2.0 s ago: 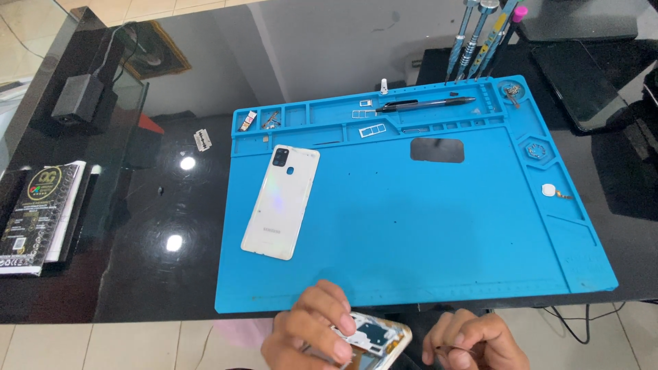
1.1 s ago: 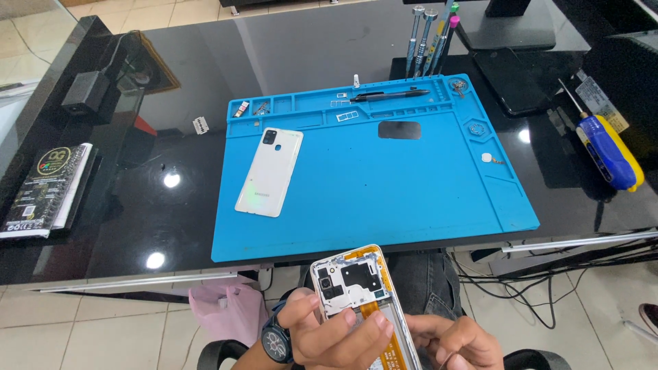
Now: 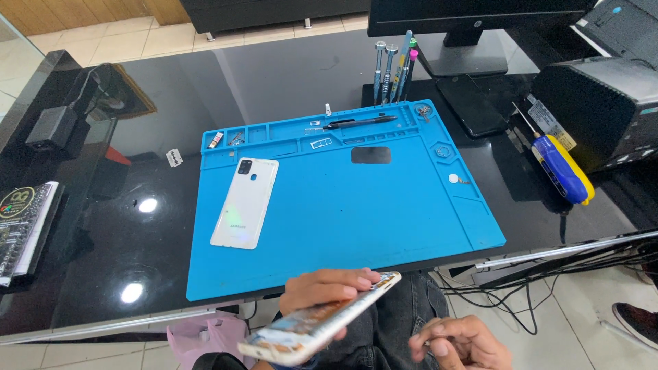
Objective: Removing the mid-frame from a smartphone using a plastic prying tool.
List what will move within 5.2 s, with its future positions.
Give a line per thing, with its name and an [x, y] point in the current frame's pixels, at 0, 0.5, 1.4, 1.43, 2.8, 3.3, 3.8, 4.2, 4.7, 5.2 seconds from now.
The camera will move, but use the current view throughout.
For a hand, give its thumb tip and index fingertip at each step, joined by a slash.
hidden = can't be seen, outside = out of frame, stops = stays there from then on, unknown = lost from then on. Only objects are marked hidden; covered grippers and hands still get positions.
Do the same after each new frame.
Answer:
opened white smartphone body: [321, 320] [316, 255] [316, 245] [315, 245] [309, 252] [313, 270] [315, 280] [319, 275] [318, 259] [314, 262]
thin flat prying pick: [429, 348] [402, 277] hidden hidden [370, 265] hidden hidden hidden hidden [379, 271]
left hand: [343, 333]/[352, 292] [330, 264]/[334, 247] [330, 257]/[336, 243] [330, 257]/[336, 243] [334, 258]/[329, 248] [343, 275]/[333, 249] [352, 291]/[340, 258] [353, 283]/[342, 254] [337, 264]/[336, 250] [338, 268]/[336, 250]
right hand: [436, 342]/[435, 334] [395, 274]/[403, 267] [385, 259]/[389, 261] [385, 260]/[388, 261] [369, 263]/[373, 271] [361, 264]/[369, 266] [356, 272]/[368, 272] [371, 270]/[370, 260] [393, 276]/[402, 275] [381, 266]/[391, 270]

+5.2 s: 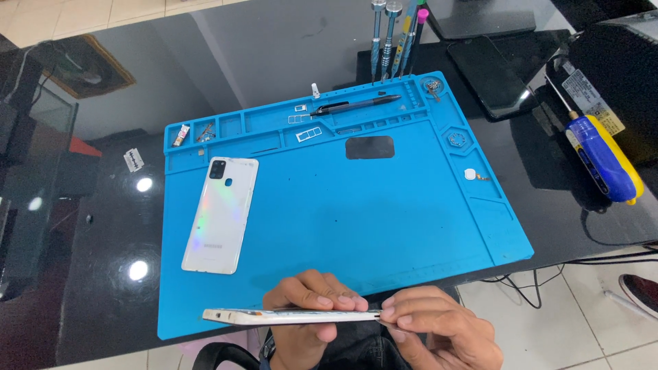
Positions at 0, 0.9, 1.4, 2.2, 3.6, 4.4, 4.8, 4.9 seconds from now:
opened white smartphone body: [300, 317] [298, 313] [309, 334] [297, 325] [296, 329] [290, 329] [299, 335] [300, 334]
thin flat prying pick: [385, 323] [381, 329] [379, 328] hidden [373, 332] [358, 336] [366, 334] [367, 333]
left hand: [332, 328]/[328, 301] [340, 321]/[329, 299] [351, 342]/[334, 304] [329, 346]/[325, 311] [344, 335]/[324, 313] [338, 337]/[323, 314] [355, 343]/[336, 315] [358, 342]/[339, 314]
right hand: [387, 316]/[400, 321] [374, 330]/[384, 323] [393, 329]/[382, 323] [391, 348]/[407, 344] [384, 341]/[386, 331] [357, 338]/[357, 335] [370, 327]/[370, 331] [370, 327]/[370, 328]

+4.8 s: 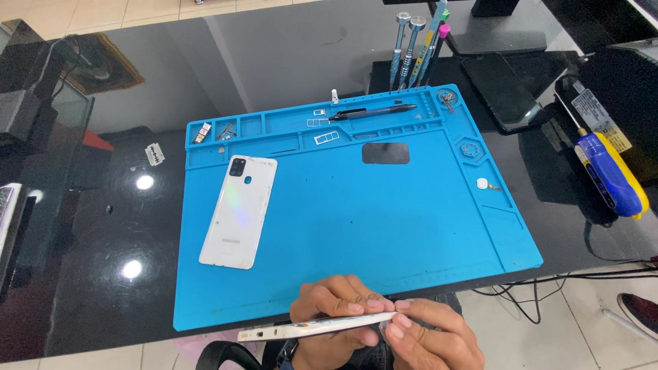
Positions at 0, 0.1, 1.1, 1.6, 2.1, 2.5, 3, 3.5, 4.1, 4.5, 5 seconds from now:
opened white smartphone body: [321, 327] [322, 326] [335, 340] [338, 327] [362, 342] [401, 326] [388, 217] [356, 207] [343, 220] [339, 219] [344, 216]
thin flat prying pick: [385, 329] [386, 328] [382, 349] hidden hidden hidden hidden [397, 216] [353, 243] [346, 236] [337, 242]
left hand: [377, 335]/[360, 308] [380, 335]/[362, 307] [385, 335]/[380, 320] [399, 327]/[389, 323] [382, 328]/[394, 309] [400, 311]/[411, 296] [383, 256]/[393, 217] [341, 216]/[346, 193] [327, 235]/[331, 219] [327, 231]/[337, 215] [342, 236]/[340, 216]
right hand: [387, 323]/[389, 327] [387, 323]/[389, 324] [383, 339]/[391, 327] [383, 328]/[388, 309] [408, 351]/[407, 342] [473, 332]/[468, 300] [432, 212]/[440, 189] [397, 216]/[408, 189] [350, 241]/[361, 243] [348, 236]/[354, 236] [337, 251]/[338, 236]

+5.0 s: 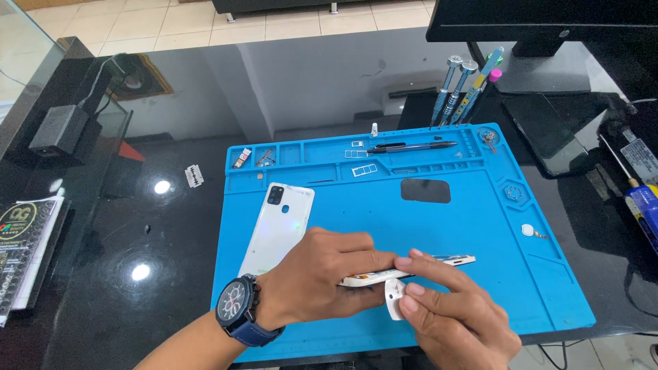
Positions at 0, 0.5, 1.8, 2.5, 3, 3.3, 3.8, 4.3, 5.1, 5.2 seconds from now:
opened white smartphone body: [401, 270] [407, 270] [416, 278] [417, 279] [416, 285] [409, 284] [414, 277] [406, 286] [398, 312] [400, 309]
thin flat prying pick: [395, 298] [388, 297] [408, 329] [421, 325] [420, 331] [417, 327] [438, 366] [413, 348] [464, 358] [470, 355]
left hand: [398, 291]/[397, 269] [397, 287]/[404, 265] [405, 298]/[407, 279] [402, 293]/[405, 281] [401, 295]/[403, 286] [400, 295]/[399, 287] [401, 300]/[402, 276] [398, 293]/[392, 291] [402, 329]/[407, 310] [408, 323]/[406, 310]
right hand: [393, 306]/[399, 294] [382, 301]/[391, 299] [403, 331]/[411, 329] [416, 321]/[432, 321] [409, 324]/[433, 328] [419, 327]/[427, 323] outside/[446, 349] [418, 352]/[428, 351] [461, 366]/[487, 354] [457, 344]/[488, 348]

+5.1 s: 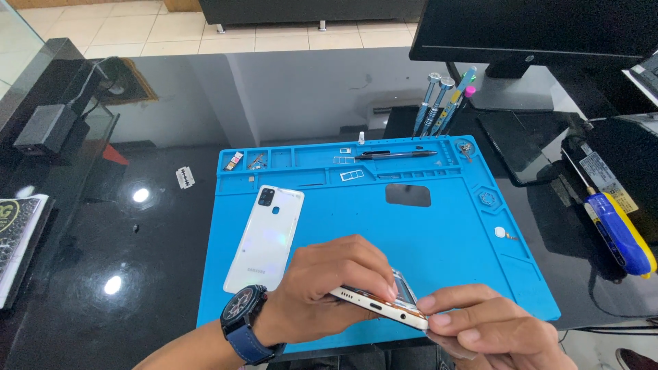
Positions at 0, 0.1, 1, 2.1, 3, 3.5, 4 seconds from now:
opened white smartphone body: [386, 300] [387, 298] [385, 299] [375, 300] [406, 285] [398, 294] [391, 285]
thin flat prying pick: [444, 342] [449, 339] [421, 354] [388, 359] hidden hidden hidden
left hand: [389, 311]/[393, 295] [394, 308]/[393, 295] [403, 315]/[411, 310] [407, 340]/[414, 304] [369, 282]/[401, 269] [361, 294]/[394, 279] [365, 292]/[385, 276]
right hand: [442, 350]/[464, 336] [438, 331]/[465, 332] [434, 364]/[429, 323] [399, 369]/[391, 338] [487, 307]/[508, 312] [478, 324]/[489, 319] [473, 312]/[481, 307]

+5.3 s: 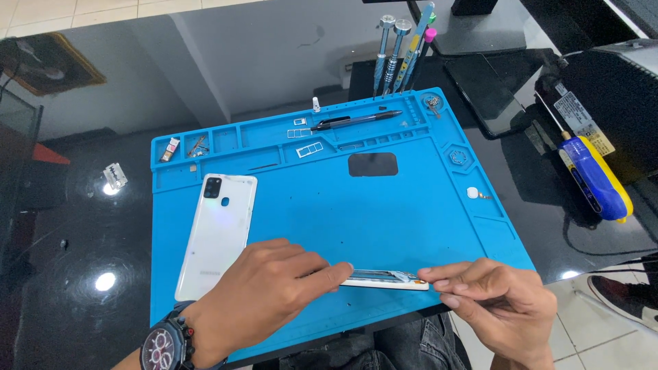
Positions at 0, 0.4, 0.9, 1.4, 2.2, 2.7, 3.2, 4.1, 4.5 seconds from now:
thin flat prying pick: hidden hidden [423, 306] [405, 305] [400, 297] [376, 302] [375, 293] [366, 285] [372, 294]
left hand: [329, 288]/[349, 270] [331, 288]/[350, 271] [331, 286]/[351, 270] [324, 283]/[352, 266] [331, 286]/[352, 267] [324, 287]/[351, 264] [325, 284]/[350, 263] [344, 288]/[351, 267] [342, 294]/[349, 272]
right hand: [443, 299]/[453, 294] [439, 300]/[452, 294] [427, 312]/[435, 313] [412, 316]/[412, 310] [402, 297]/[407, 295] [385, 311]/[378, 304] [376, 293]/[381, 291] [375, 285]/[370, 287] [374, 293]/[378, 291]

